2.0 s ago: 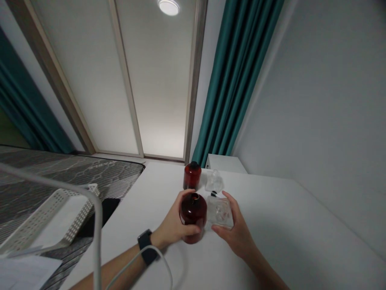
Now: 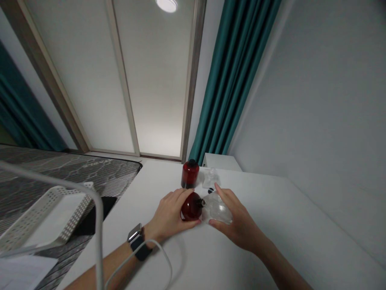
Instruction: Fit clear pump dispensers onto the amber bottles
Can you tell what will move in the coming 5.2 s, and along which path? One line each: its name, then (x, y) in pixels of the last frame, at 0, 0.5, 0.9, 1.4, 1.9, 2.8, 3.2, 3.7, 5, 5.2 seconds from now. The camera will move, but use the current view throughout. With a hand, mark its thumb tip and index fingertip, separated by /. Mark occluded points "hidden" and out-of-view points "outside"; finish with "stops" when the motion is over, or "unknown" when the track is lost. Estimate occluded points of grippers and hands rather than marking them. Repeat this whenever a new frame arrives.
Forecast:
right hand: (211, 219)/(213, 183) (211, 219)/(211, 181) (211, 218)/(209, 181) (210, 217)/(209, 180) (210, 217)/(208, 179) (210, 217)/(207, 178) (209, 217)/(206, 178) (209, 217)/(205, 178) stops

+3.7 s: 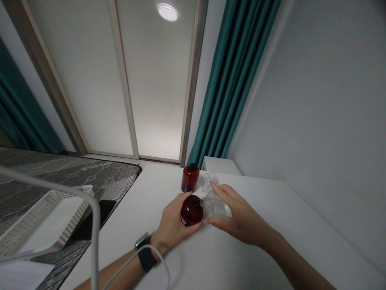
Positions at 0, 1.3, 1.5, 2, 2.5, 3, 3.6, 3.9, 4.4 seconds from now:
right hand: (210, 220)/(207, 181) (210, 218)/(205, 182) (210, 218)/(205, 183) (212, 216)/(210, 192) (211, 215)/(209, 193) (211, 215)/(208, 193) stops

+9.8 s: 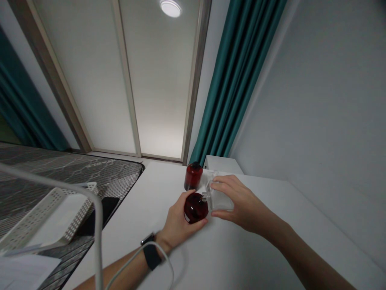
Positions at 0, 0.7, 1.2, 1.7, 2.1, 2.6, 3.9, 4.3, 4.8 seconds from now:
right hand: (212, 212)/(207, 189) (212, 212)/(209, 189) (213, 211)/(207, 189) (213, 210)/(208, 188) (212, 209)/(207, 188) (212, 208)/(206, 187) (213, 205)/(206, 187) stops

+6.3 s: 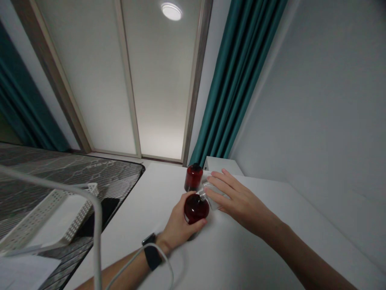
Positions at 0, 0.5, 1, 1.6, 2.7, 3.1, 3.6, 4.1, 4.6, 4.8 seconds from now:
clear square bottle: (215, 194) (215, 193) (214, 192) (213, 191) (212, 188) (208, 185) (209, 186) (220, 184) (221, 191) (221, 191)
right hand: (218, 198)/(204, 193) (218, 198)/(205, 193) (217, 198)/(205, 194) (217, 198)/(205, 194) (215, 198)/(203, 195) (212, 195)/(201, 193) (212, 195)/(198, 192) (220, 193)/(223, 168) (222, 194)/(224, 184) (220, 195)/(225, 184)

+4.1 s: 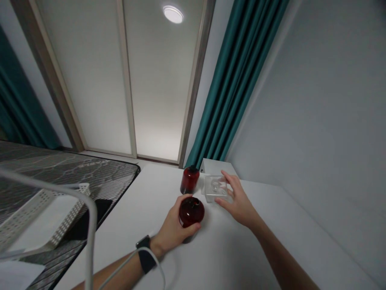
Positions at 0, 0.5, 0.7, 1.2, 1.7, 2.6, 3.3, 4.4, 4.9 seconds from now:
amber bottle without cap: (191, 217) (193, 214) (195, 212) (197, 204) (198, 203) (205, 202) stops
clear square bottle: (216, 188) (217, 194) (217, 194) (221, 189) (217, 171) (219, 170) (212, 172) (209, 172) (209, 174)
left hand: (197, 224)/(192, 197) (199, 224)/(193, 196) (201, 220)/(195, 194) (198, 210)/(195, 187) (196, 211)/(200, 187) (196, 208)/(206, 190) (206, 172)/(207, 157) (202, 181)/(208, 158) (202, 182)/(209, 163)
right hand: (216, 196)/(219, 172) (217, 197)/(220, 187) (215, 199)/(221, 187) (217, 193)/(228, 182) (215, 178)/(224, 162) (217, 178)/(226, 162) (209, 182)/(218, 164) (213, 183)/(215, 164) (214, 184)/(216, 166)

